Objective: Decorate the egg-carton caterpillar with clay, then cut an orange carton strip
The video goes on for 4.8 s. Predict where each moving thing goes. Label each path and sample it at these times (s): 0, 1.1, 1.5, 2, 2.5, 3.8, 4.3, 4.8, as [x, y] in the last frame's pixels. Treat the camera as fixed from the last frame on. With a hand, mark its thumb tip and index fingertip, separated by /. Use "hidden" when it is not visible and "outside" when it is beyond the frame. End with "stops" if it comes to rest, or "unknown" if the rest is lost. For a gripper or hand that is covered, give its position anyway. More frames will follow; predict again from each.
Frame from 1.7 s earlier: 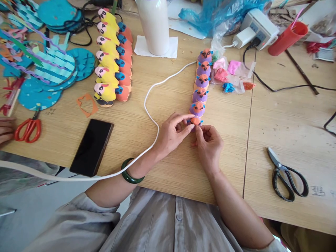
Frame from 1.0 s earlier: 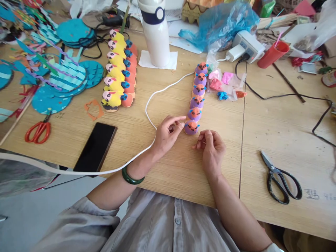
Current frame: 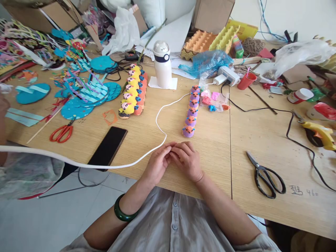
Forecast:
purple egg-carton caterpillar strip: [193, 111] [193, 111] [193, 111] [193, 111] [193, 111] [193, 111] [194, 110] [199, 131]
small black clay lump: hidden hidden [173, 150] hidden hidden [206, 134] [205, 134] hidden
left hand: [173, 147]/[176, 143] [173, 147]/[171, 156] [172, 145]/[170, 157] [174, 145]/[174, 157] [176, 148]/[173, 153] [191, 138]/[184, 119] [190, 134]/[186, 116] [182, 158]/[176, 134]
right hand: [171, 153]/[168, 150] [173, 151]/[172, 153] [174, 149]/[174, 153] [175, 149]/[173, 151] [178, 148]/[174, 148] [206, 133]/[205, 131] stops

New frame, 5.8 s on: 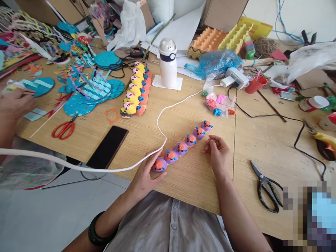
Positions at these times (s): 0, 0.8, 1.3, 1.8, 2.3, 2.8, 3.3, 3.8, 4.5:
purple egg-carton caterpillar strip: [185, 145] [188, 143] [192, 136] [189, 136] [185, 137] [167, 144] [154, 150] [166, 152] hidden
white charging cable: [165, 141] [165, 141] [165, 141] [165, 141] [166, 143] [189, 132] [192, 138] [192, 135] [202, 138]
left hand: [164, 169]/[163, 148] [176, 170]/[175, 151] [190, 167]/[183, 140] unknown
right hand: [209, 140]/[209, 136] [210, 140]/[209, 137] [209, 140]/[207, 138] [168, 163]/[168, 149] [163, 144]/[161, 144] [188, 130]/[183, 128] [190, 134]/[185, 132] [187, 132]/[182, 130] [197, 136]/[194, 135]

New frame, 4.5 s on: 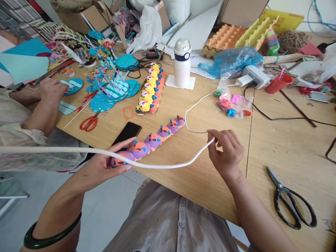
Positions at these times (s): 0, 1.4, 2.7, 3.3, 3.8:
purple egg-carton caterpillar strip: hidden [168, 110] [168, 110] [170, 112] [156, 107]
yellow egg-carton caterpillar strip: [149, 87] [150, 85] [166, 102] [167, 105] [151, 100]
white charging cable: [214, 139] [191, 152] stops
right hand: [209, 135]/[206, 134] [190, 151]/[186, 148] stops

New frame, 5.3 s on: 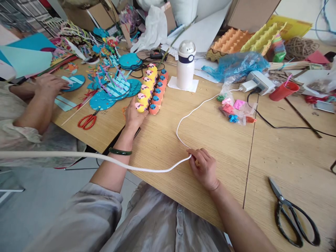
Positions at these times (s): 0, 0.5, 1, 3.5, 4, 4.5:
purple egg-carton caterpillar strip: [146, 102] [145, 94] [156, 87] hidden [148, 85] [144, 85]
yellow egg-carton caterpillar strip: [146, 87] [141, 83] [152, 76] hidden [144, 78] [138, 78]
orange egg-carton caterpillar strip: [159, 92] [159, 92] [159, 92] [162, 90] [160, 90] [163, 83]
black egg-carton caterpillar strip: [151, 94] [152, 87] [161, 83] hidden [153, 79] [150, 79]
white charging cable: [190, 155] [191, 155] [191, 156] [173, 147] stops
left hand: [148, 112]/[135, 96] [142, 102]/[136, 96] [149, 102]/[135, 88] unknown
right hand: [191, 155]/[187, 153] [191, 154]/[186, 152] [191, 154]/[187, 152] [155, 112]/[156, 110] [157, 111]/[161, 110] [162, 102]/[166, 104]

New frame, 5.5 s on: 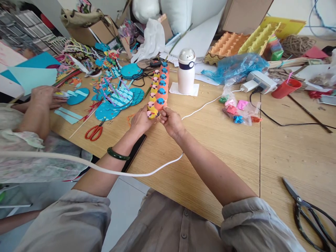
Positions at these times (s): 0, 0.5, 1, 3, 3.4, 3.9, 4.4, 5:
yellow egg-carton caterpillar strip: [154, 94] [154, 95] [159, 89] [157, 96] stops
orange egg-carton caterpillar strip: [162, 85] [162, 83] [153, 89] [153, 89] [154, 91] stops
black egg-carton caterpillar strip: hidden hidden [165, 98] [165, 98] [164, 104] [163, 105] stops
left hand: [158, 119]/[153, 108] [150, 113]/[148, 100] unknown
right hand: [162, 106]/[166, 111] [160, 105]/[164, 111] [153, 114]/[156, 118] [201, 145]/[197, 144] [201, 145]/[197, 144] [200, 145]/[196, 144] [201, 145]/[197, 144] [208, 144]/[205, 139]

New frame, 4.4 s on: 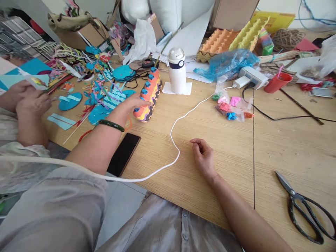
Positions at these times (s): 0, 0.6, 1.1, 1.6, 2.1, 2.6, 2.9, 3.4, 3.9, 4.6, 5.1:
small black clay lump: hidden [204, 141] [209, 138] [211, 136] hidden hidden hidden hidden hidden hidden hidden
right hand: [194, 143]/[190, 142] [201, 142]/[199, 137] [209, 132]/[206, 133] [211, 137]/[210, 136] [243, 118]/[237, 117] [246, 103]/[240, 104] [233, 107]/[228, 109] [213, 111]/[208, 114] [204, 116]/[199, 118] [214, 116]/[207, 116] [225, 84]/[222, 77]

